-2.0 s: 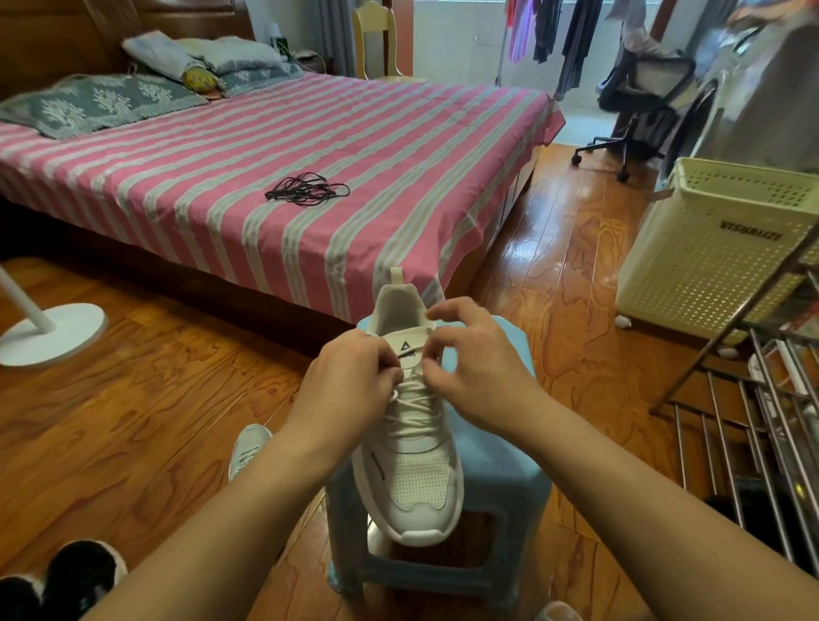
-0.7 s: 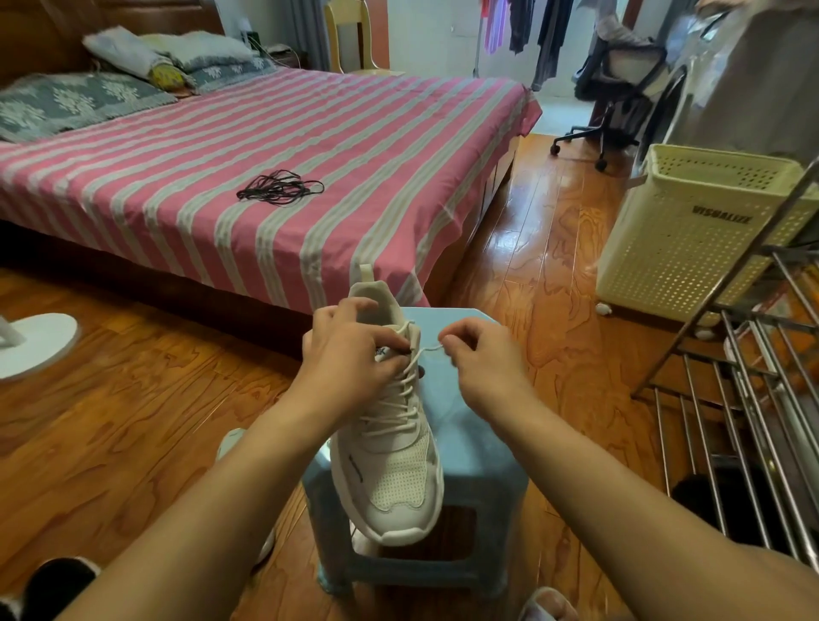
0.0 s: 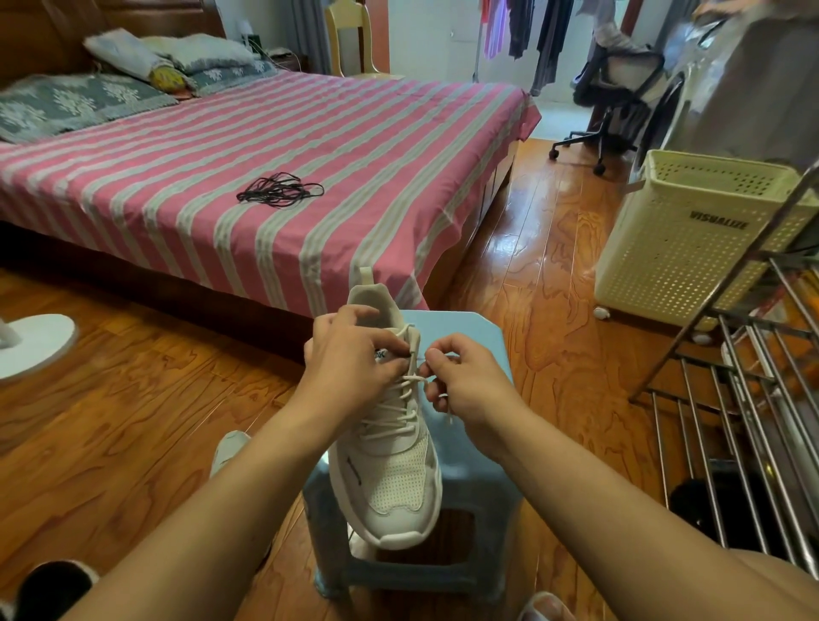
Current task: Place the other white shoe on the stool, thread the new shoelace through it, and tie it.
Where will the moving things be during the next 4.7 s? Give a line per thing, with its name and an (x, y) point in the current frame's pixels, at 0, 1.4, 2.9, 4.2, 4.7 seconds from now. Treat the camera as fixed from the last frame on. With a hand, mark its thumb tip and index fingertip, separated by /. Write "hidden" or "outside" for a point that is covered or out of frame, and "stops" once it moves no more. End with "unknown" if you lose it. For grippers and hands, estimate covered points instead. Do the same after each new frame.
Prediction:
white shoelace: (394, 407) (373, 393) (388, 402) (401, 370) (379, 399)
left hand: (412, 355)/(416, 347) (299, 337)/(310, 312) (395, 335)/(407, 324) (395, 325)/(394, 335) (403, 335)/(404, 339)
right hand: (433, 352)/(423, 360) (374, 330)/(389, 355) (401, 358)/(408, 359) (412, 354)/(407, 348) (419, 347)/(415, 345)

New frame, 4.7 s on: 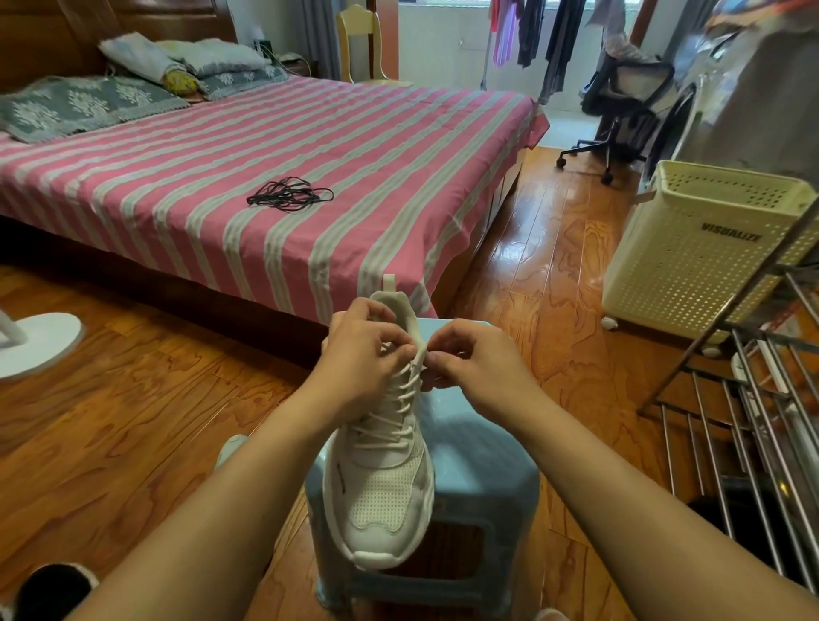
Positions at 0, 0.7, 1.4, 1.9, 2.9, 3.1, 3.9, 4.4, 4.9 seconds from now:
white sneaker: (381, 442) (377, 439) (379, 440) (369, 446) (375, 445) (375, 444) (380, 446) (361, 426) (363, 423)
white shoelace: (390, 410) (386, 400) (380, 406) (370, 411) (378, 408) (378, 409) (383, 411) (367, 386) (369, 390)
left hand: (416, 345)/(416, 349) (385, 298)/(406, 355) (346, 392)/(351, 367) (341, 333)/(354, 324) (344, 363)/(358, 350) (347, 358)/(357, 346) (352, 361)/(352, 355) (128, 336)/(142, 330) (350, 329)/(358, 337)
right hand: (432, 357)/(428, 356) (592, 309)/(590, 299) (388, 363)/(390, 348) (387, 289)/(385, 314) (364, 351)/(362, 350) (362, 350)/(357, 347) (359, 347)/(354, 354) (378, 318)/(367, 341) (408, 375)/(415, 385)

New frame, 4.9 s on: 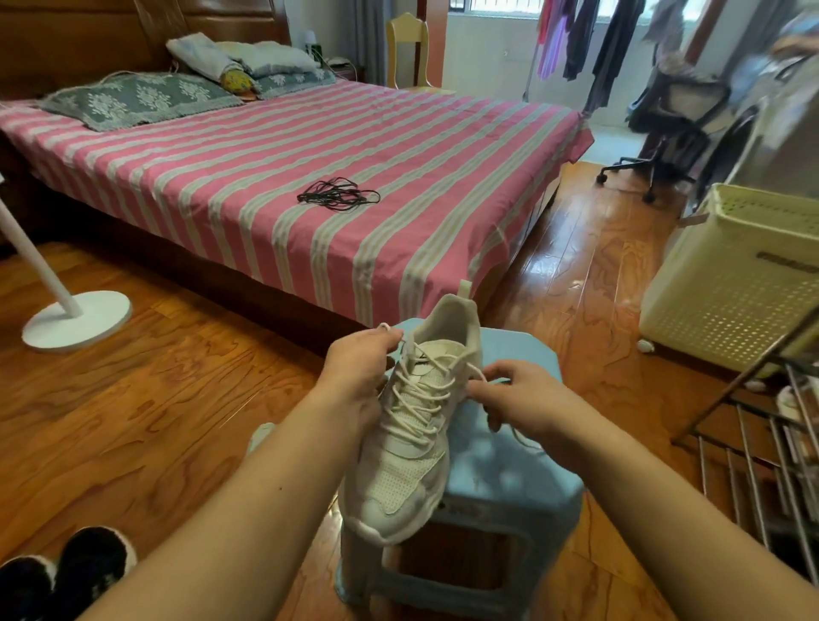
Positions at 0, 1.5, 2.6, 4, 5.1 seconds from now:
white sneaker: (412, 423) (449, 412) (462, 420) stops
white shoelace: (420, 391) (456, 375) (458, 384) (466, 367) (472, 375)
left hand: (404, 330)/(410, 338) (442, 395)/(426, 360) (448, 387)/(438, 367) (467, 318)/(486, 319) (468, 333)/(482, 330)
right hand: (460, 380)/(467, 390) (474, 395)/(459, 389) (448, 328)/(438, 332) (439, 280)/(429, 282) (495, 290)/(481, 291)

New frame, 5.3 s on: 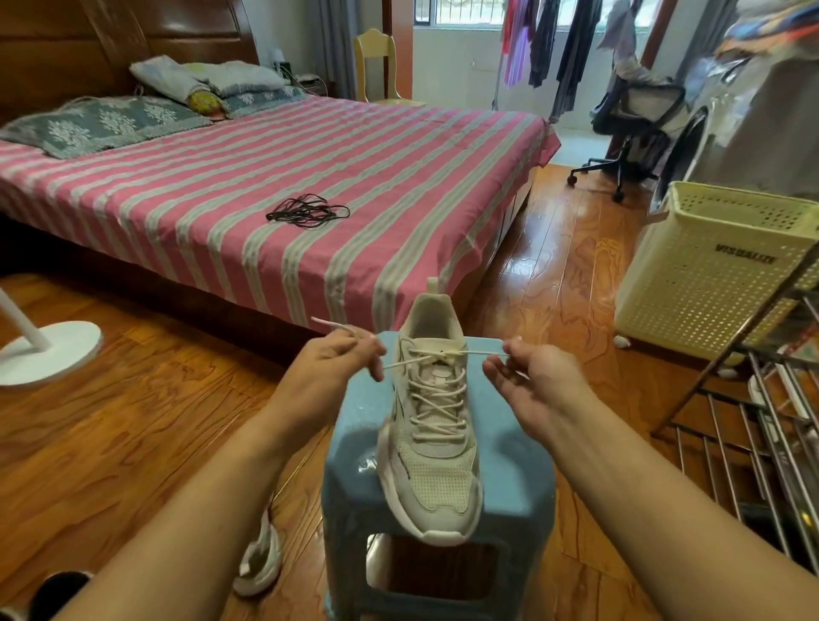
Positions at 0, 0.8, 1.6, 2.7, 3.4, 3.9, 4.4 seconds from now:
white shoelace: (435, 384) (445, 402) (432, 393) stops
left hand: (376, 338)/(382, 380) (461, 339)/(451, 371) (424, 344)/(422, 336) (436, 334)/(439, 350) (434, 309)/(447, 334) (427, 335)/(425, 329) (421, 349)/(394, 356)
right hand: (502, 342)/(495, 342) (465, 320)/(454, 340) (437, 344)/(431, 345) (448, 334)/(438, 327) (455, 326)/(454, 306) (442, 336)/(427, 332) (438, 340)/(434, 339)

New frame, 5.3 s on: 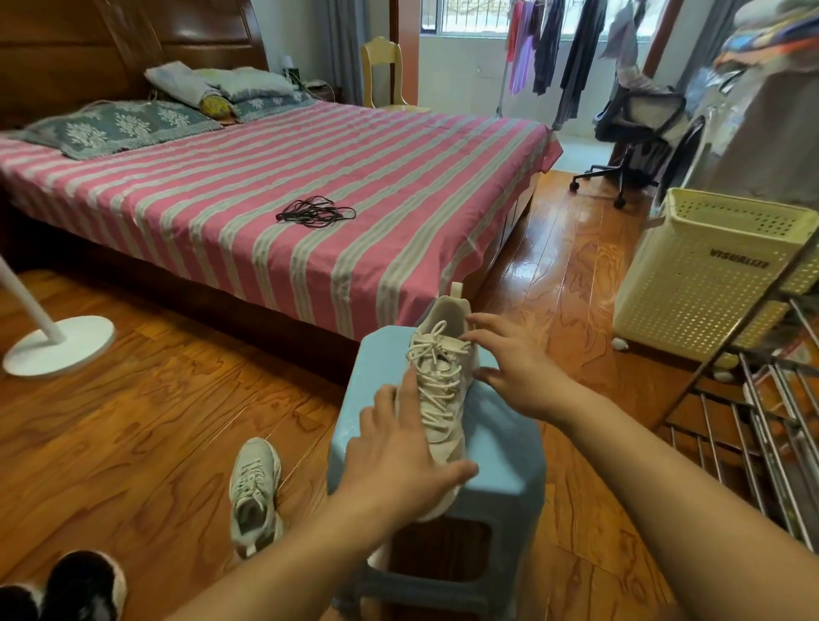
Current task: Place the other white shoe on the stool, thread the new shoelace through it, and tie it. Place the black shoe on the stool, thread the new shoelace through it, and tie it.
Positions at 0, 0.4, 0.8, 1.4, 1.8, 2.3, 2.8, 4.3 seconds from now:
white sneaker: (439, 397) (371, 398) (208, 420) (319, 480) (289, 463) stops
black sneaker: (83, 586) (83, 586) (83, 586) (83, 586) outside outside (442, 396) (453, 370)
black shoelace: (315, 213) (315, 213) (315, 213) (315, 213) (315, 213) (315, 213) (315, 213) (321, 170)
left hand: (475, 456)/(413, 361) (285, 453)/(302, 368) (42, 565)/(51, 553) outside/(125, 618) outside outside/(12, 456) (384, 333)/(417, 290) (261, 267)/(272, 255)
right hand: (475, 375)/(457, 340) (434, 407)/(421, 376) (184, 441)/(206, 427) (288, 520)/(295, 511) (289, 529)/(295, 502) (173, 372)/(154, 304) (416, 361)/(434, 338) (350, 134)/(350, 138)

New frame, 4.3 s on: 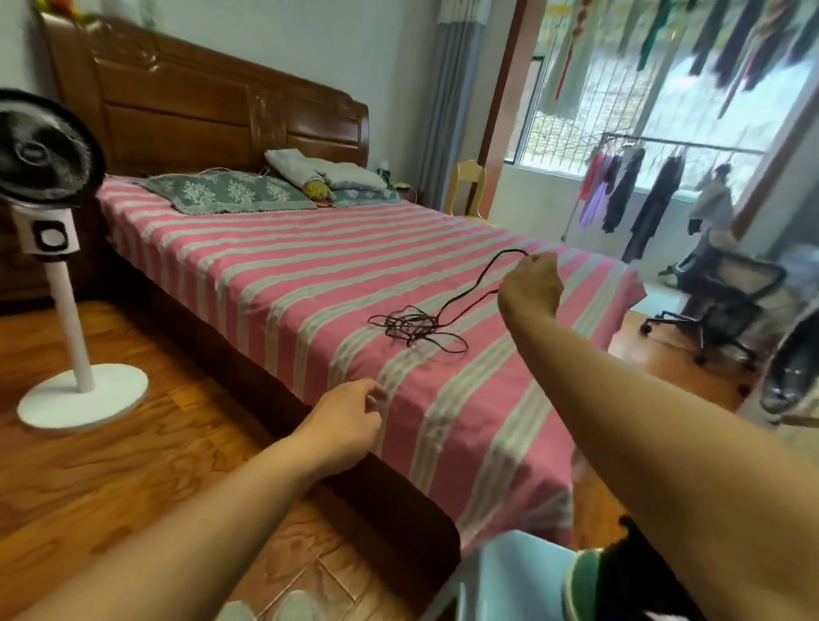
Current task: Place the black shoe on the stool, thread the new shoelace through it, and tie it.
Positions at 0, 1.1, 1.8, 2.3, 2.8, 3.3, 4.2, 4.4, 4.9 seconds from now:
black sneaker: (627, 583) (627, 583) (627, 583) (627, 583) (627, 583) outside outside outside outside
black shoelace: (461, 297) outside hidden hidden outside outside outside outside outside
left hand: (372, 411)/(385, 393) outside unknown
right hand: (518, 271)/(512, 274) outside outside outside outside outside outside outside outside

